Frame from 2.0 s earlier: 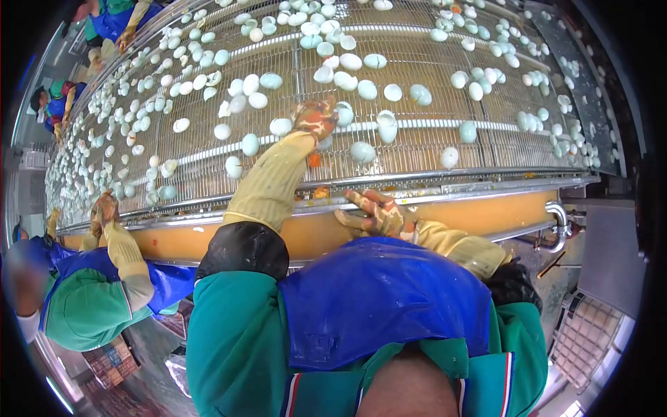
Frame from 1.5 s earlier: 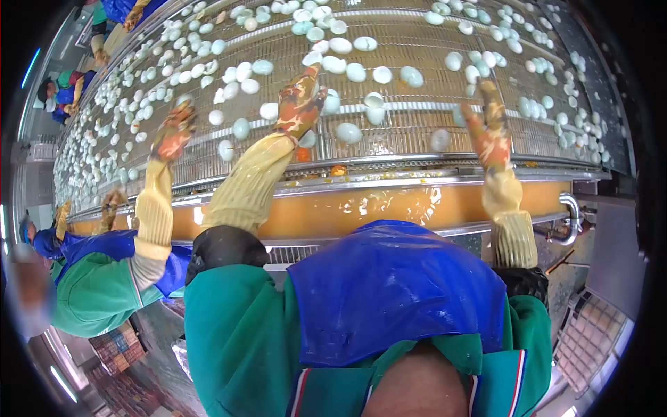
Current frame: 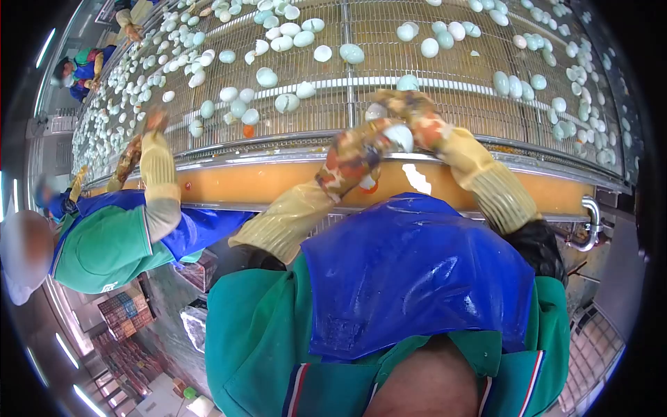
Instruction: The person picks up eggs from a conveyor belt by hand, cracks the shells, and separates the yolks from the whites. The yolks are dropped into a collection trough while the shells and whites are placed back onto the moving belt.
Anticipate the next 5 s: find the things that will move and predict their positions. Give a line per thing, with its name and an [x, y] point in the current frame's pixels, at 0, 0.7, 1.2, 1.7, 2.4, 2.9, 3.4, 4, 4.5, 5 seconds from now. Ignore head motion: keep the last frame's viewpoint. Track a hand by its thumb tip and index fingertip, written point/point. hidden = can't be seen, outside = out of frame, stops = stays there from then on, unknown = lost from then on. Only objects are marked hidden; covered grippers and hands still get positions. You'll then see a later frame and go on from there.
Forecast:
white cracked egg: [377, 113] [427, 107] [536, 102] [543, 91] stops
pale blue egg: [399, 137] [372, 67] [350, 53] [350, 53] [350, 53] [350, 53] [350, 53] [350, 53] hidden hidden
pale blue egg: [501, 83] [501, 83] [501, 83] [514, 86] [536, 128] [574, 188] [574, 189] [565, 111] stops
white cracked egg: hidden hidden [581, 138] [581, 138] [581, 138] [581, 138] [581, 138] [580, 139] [606, 150] [616, 194]
left hand: [372, 151]/[382, 136] [409, 98]/[401, 69] [489, 98]/[473, 73] [517, 91]/[502, 72] [541, 132]/[536, 118] [583, 185]/[583, 167] [591, 197]/[587, 187] [587, 130]/[581, 110] [607, 146]/[600, 129] [621, 186]/[617, 175]
right hand: [385, 118]/[376, 102] [434, 120]/[432, 108] [543, 110]/[548, 101] [512, 102]/[513, 88] [548, 122]/[545, 107] [593, 190]/[586, 171] [590, 196]/[587, 187] [584, 141]/[582, 134] [611, 146]/[605, 141] [618, 189]/[615, 185]

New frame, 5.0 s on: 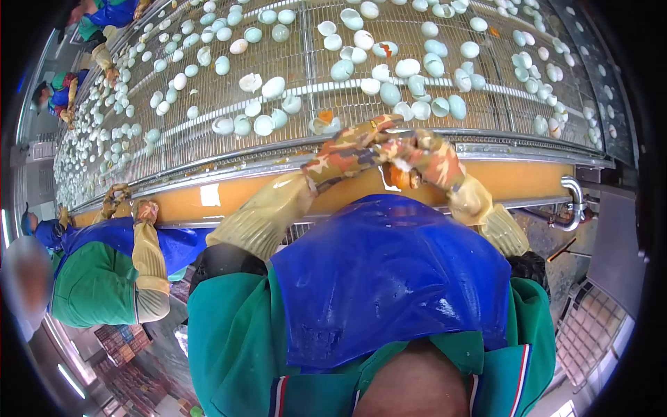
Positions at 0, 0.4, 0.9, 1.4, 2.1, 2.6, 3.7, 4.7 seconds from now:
white cracked egg: [401, 165] [431, 141] hidden hidden hidden hidden hidden hidden
cracked egg with yolk showing: [386, 49] [386, 49] [381, 48] [442, 73] [559, 102] hidden hidden hidden
pale blue egg: hidden hidden hidden hidden hidden [454, 69] [562, 101] hidden
pinkish cracked egg: hidden hidden hidden hidden [556, 130] [556, 130] [556, 130] [578, 158]
left hand: [392, 147]/[397, 127] [416, 139]/[419, 130] [403, 95]/[403, 85] [450, 82]/[442, 71] [504, 106]/[495, 96] [471, 79]/[455, 64] [572, 122]/[554, 100] [596, 164]/[591, 156]
right hand: [402, 154]/[396, 148] [444, 130]/[434, 115] [392, 55]/[388, 43] [448, 94]/[439, 71] [545, 126]/[545, 107] [541, 141]/[541, 120] [590, 152]/[586, 140] [589, 173]/[587, 162]

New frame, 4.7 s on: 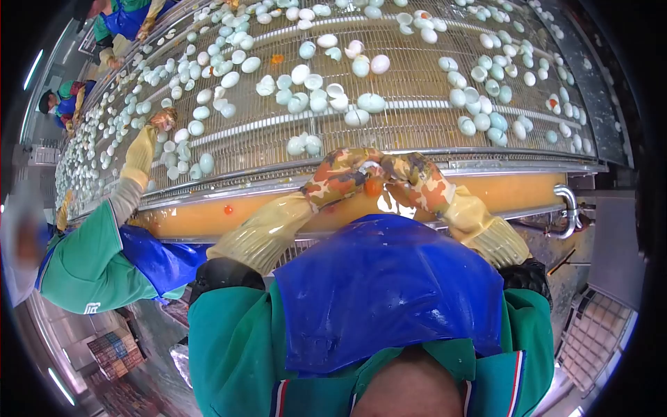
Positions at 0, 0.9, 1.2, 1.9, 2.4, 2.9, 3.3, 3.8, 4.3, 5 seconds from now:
whitish cracked egg: [361, 66] [360, 54] [406, 65] [529, 167] hidden hidden hidden hidden hidden hidden
white cracked egg: hidden hidden hidden [492, 106] [492, 106] [470, 104] [518, 99] [568, 175] [596, 126] hidden
pinkish white egg: hidden hidden hidden [518, 131] [518, 131] [518, 131] [518, 131] [518, 131] [495, 126] [571, 157]
left hand: [371, 173]/[376, 162] [360, 75]/[352, 70] [405, 80]/[401, 64] [497, 163]/[495, 158] [499, 118]/[483, 103] [467, 118]/[469, 113] [491, 120]/[487, 110] [545, 134]/[529, 114] [508, 135]/[499, 120] [578, 156]/[575, 149]
right hand: [394, 188]/[389, 172] [457, 128]/[459, 104] [470, 106]/[462, 89] [534, 172]/[528, 164] [536, 116]/[534, 102] [468, 110]/[466, 103] [515, 99]/[508, 103] [564, 176]/[558, 171] [593, 129]/[588, 123] [595, 143]/[590, 135]

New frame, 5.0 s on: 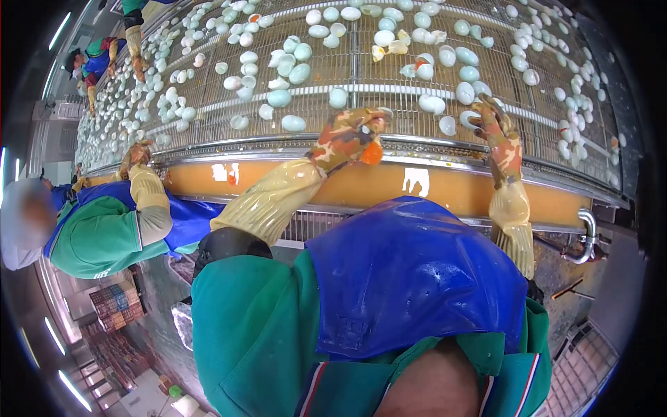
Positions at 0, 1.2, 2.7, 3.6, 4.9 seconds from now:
cracked egg with yolk showing: [423, 69] [451, 87] [524, 106] hidden hidden
left hand: [379, 129]/[385, 120] [448, 72]/[445, 72] [531, 111]/[524, 94] [583, 165]/[579, 155] [598, 196]/[594, 190]
right hand: [486, 112]/[483, 100] [455, 93]/[448, 77] [575, 146]/[566, 131] [600, 199]/[598, 185] [611, 208]/[608, 192]

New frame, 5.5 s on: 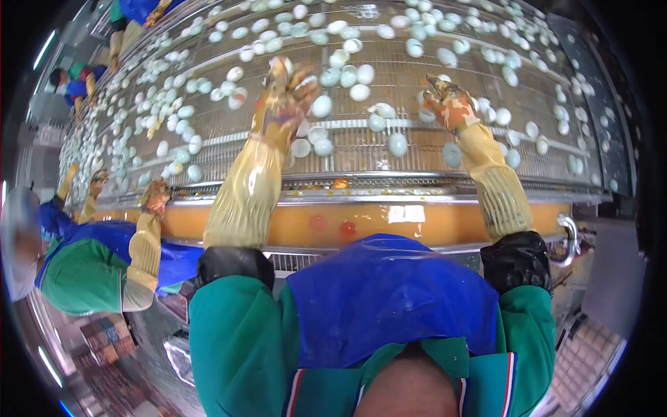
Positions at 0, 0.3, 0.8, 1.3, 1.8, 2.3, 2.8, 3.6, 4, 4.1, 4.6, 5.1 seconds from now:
pale blue cracked egg: [428, 100] [422, 96] [455, 122] [503, 221] [541, 228] hidden hidden hidden hidden hidden hidden hidden
white cracked egg: hidden hidden [295, 100] [439, 176] [498, 229] [516, 208] hidden hidden hidden hidden hidden hidden
white cracked egg: hidden hidden hidden [499, 156] [499, 156] [499, 156] [491, 143] hidden hidden hidden hidden hidden
white egg with yolk showing: hidden hidden hidden [469, 108] [469, 108] [469, 108] [469, 108] [469, 108] [455, 109] [456, 106] [571, 160] [589, 209]
left hand: [283, 66]/[292, 64] [301, 108]/[290, 99] [313, 98]/[299, 90] [449, 164]/[444, 153] [502, 237]/[500, 225] [518, 196]/[514, 193] [500, 143]/[486, 130] [532, 142]/[528, 137] [461, 107]/[452, 102] [463, 104]/[455, 104] [574, 159]/[564, 144] [596, 208]/[594, 201]
right hand: [439, 98]/[445, 83] [419, 98]/[421, 87] [480, 121]/[478, 114] [521, 210]/[508, 189] [559, 218]/[554, 204] [548, 147]/[554, 131] [500, 166]/[494, 152] [565, 183]/[564, 168] [567, 185]/[577, 168] [570, 186]/[579, 170] [593, 191]/[593, 177] [592, 221]/[590, 208]

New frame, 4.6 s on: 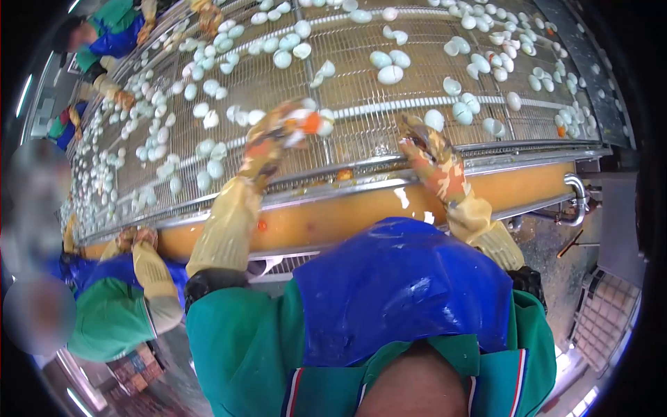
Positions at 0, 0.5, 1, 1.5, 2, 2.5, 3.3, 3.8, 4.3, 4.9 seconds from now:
white egg with yolk showing: [302, 123] [426, 180] [380, 46] hidden hidden hidden hidden hidden hidden hidden
pale blue egg: hidden hidden hidden [387, 65] [520, 143] [520, 121] hidden hidden hidden hidden
pinkish cracked egg: [513, 101] [513, 101] [513, 101] [513, 101] [513, 101] [513, 101] [533, 114] [573, 148] hidden hidden
pale blue cracked egg: hidden hidden hidden hidden hidden hidden [571, 131] [571, 131] [561, 121] [593, 154]
left hand: [299, 120]/[299, 105] [429, 175]/[434, 162] [410, 88]/[404, 74] [406, 68]/[397, 62] [505, 151]/[504, 141] [523, 122]/[511, 114] [530, 109]/[516, 101] [562, 155]/[556, 150] [565, 128]/[556, 120] [583, 160]/[582, 156]
right hand: [407, 148]/[407, 122] [450, 198]/[441, 176] [485, 156]/[479, 130] [492, 147]/[487, 125] [528, 153]/[516, 141] [554, 118]/[548, 109] [534, 118]/[527, 114] [572, 141]/[566, 133] [556, 128]/[555, 125] [598, 149]/[592, 143]

